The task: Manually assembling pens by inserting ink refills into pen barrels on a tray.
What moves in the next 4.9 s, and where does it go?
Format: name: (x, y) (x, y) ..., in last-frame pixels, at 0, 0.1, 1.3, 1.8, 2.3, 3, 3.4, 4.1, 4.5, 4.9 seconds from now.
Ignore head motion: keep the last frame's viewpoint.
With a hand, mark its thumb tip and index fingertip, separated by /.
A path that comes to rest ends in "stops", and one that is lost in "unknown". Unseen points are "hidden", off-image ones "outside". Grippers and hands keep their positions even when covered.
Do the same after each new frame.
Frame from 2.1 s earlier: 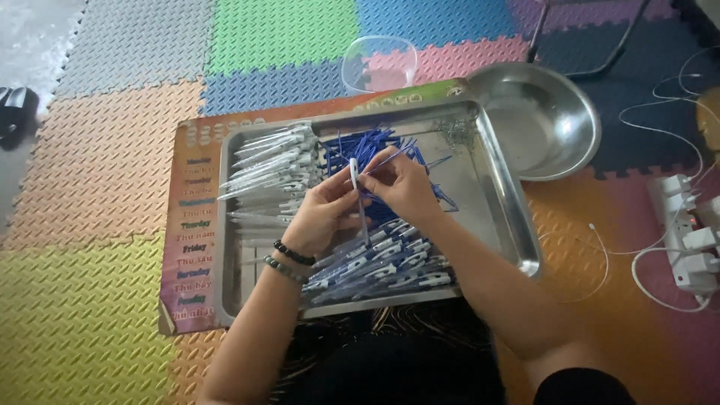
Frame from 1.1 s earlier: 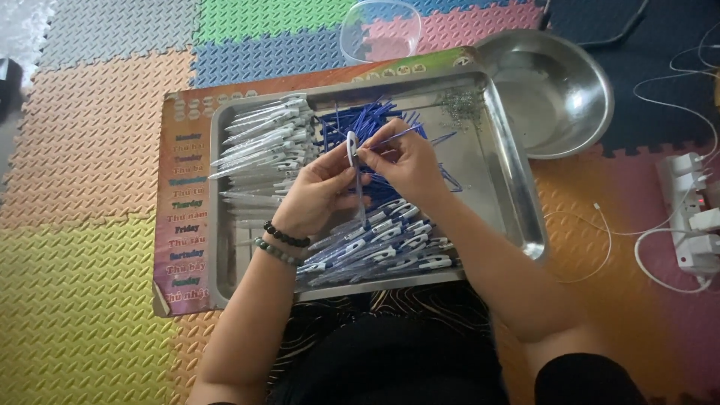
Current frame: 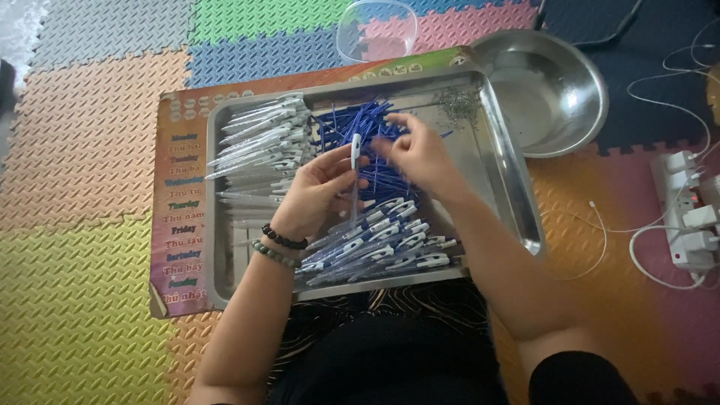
clear pen with white clip: (354, 177) (358, 180) (341, 189) (350, 193) (351, 196) (352, 198) (349, 202) (332, 187) (300, 141) (282, 135)
left hand: (352, 175)/(352, 146) (355, 177)/(357, 147) (340, 183)/(343, 152) (348, 192)/(355, 162) (350, 193)/(358, 163) (351, 193)/(361, 165) (350, 195)/(360, 163) (335, 168)/(347, 159) (303, 151)/(328, 149) (286, 146)/(314, 146)
right hand: (371, 146)/(390, 123) (377, 127)/(380, 134) (378, 145)/(375, 145) (363, 132)/(372, 150) (376, 139)/(365, 138) (375, 142)/(371, 124) (380, 125)/(387, 122) (364, 142)/(342, 149) (354, 160)/(345, 161) (354, 173)/(343, 169)

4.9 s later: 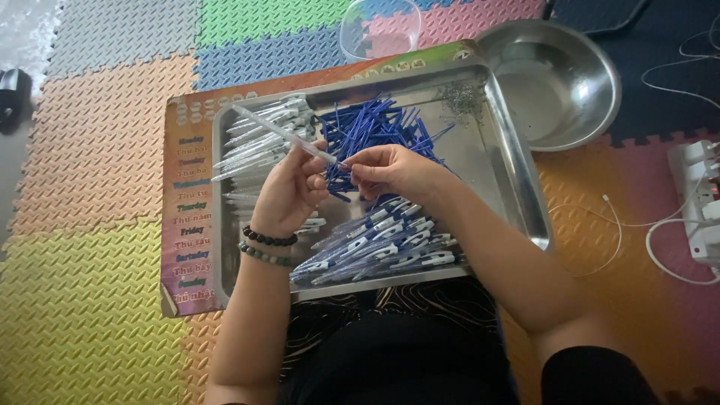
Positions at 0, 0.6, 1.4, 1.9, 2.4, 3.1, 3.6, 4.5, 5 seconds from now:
clear pen with white clip: (285, 134) (243, 119) hidden hidden hidden hidden hidden hidden hidden
clear pen with white clip: hidden hidden hidden hidden hidden (350, 184) (357, 170) stops
blue ink refill: (343, 166) (424, 103) (438, 99) (427, 99) (417, 93) (395, 107) (390, 125) (392, 134) (387, 141)
left hand: (289, 145)/(317, 144) (236, 135)/(202, 106) (271, 194)/(281, 175) (337, 213)/(340, 206) (369, 215)/(367, 212) (351, 159)/(354, 150) (359, 161)/(355, 137) (357, 168)/(355, 136) (358, 168)/(352, 135)
right hand: (356, 170)/(346, 167) (444, 106)/(437, 100) (488, 107)/(469, 89) (462, 92)/(447, 76) (406, 104)/(411, 103) (379, 126)/(377, 124) (368, 142)/(369, 136) (365, 152)/(368, 143) (364, 159)/(366, 150)

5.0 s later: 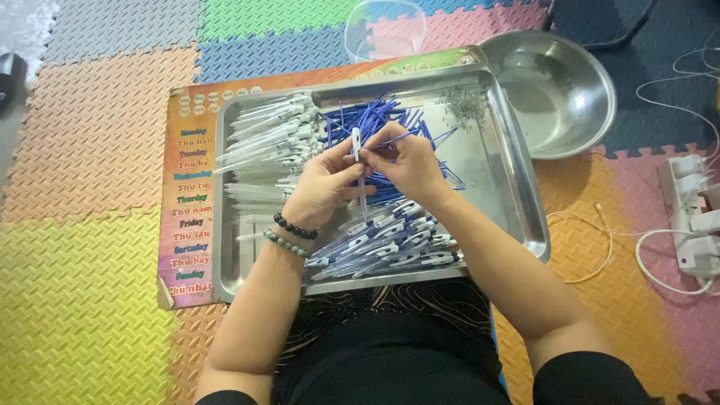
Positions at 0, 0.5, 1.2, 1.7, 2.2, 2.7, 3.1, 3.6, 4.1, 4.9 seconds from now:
clear pen with white clip: (360, 172) (356, 172) (359, 172) (362, 177) (370, 187) (365, 191) (349, 183) (319, 175) (316, 186) (277, 168)
blue ink refill: (389, 142) (383, 157) (392, 140) hidden hidden hidden hidden hidden hidden hidden
blue ink refill: hidden hidden hidden hidden hidden hidden hidden (374, 138) (372, 148) (508, 82)
left hand: (358, 168)/(353, 135) (358, 167)/(356, 136) (363, 169)/(358, 134) (365, 174)/(366, 149) (372, 186)/(379, 161) (366, 184)/(369, 143) (352, 162)/(362, 148) (334, 152)/(347, 145) (337, 164)/(348, 152) (286, 173)/(288, 164)
right hand: (365, 158)/(368, 150) (365, 155)/(363, 151) (367, 152)/(370, 134) (387, 117)/(387, 122) (393, 122)/(388, 127) (400, 119)/(397, 109) (384, 130)/(363, 138) (396, 125)/(388, 124) (388, 130)/(380, 134) (508, 76)/(506, 74)

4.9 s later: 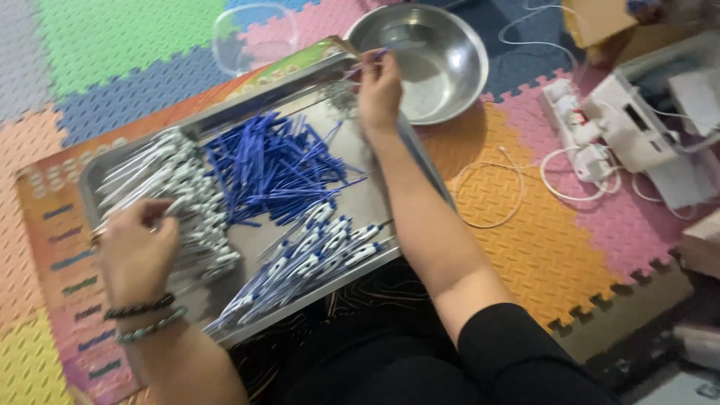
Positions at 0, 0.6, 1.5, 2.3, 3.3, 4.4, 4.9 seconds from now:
clear pen with white clip: (158, 218) (151, 228) (141, 242) stops
clear pen with white clip: hidden hidden hidden hidden (208, 241) (253, 194) (245, 188)
blue ink refill: (367, 63) (367, 59) (324, 129) hidden hidden (295, 70) (260, 132)
left hand: (167, 223)/(168, 210) (193, 205)/(197, 181) (270, 247)/(273, 240) (265, 241)/(268, 236) (228, 252)/(228, 236) (254, 210)/(260, 186) (244, 189)/(237, 156)
right hand: (364, 57)/(361, 55) (362, 58)/(356, 57) (326, 148)/(322, 145) (345, 161)/(343, 156) (281, 120)/(278, 111) (285, 75)/(282, 96) (240, 162)/(241, 153)

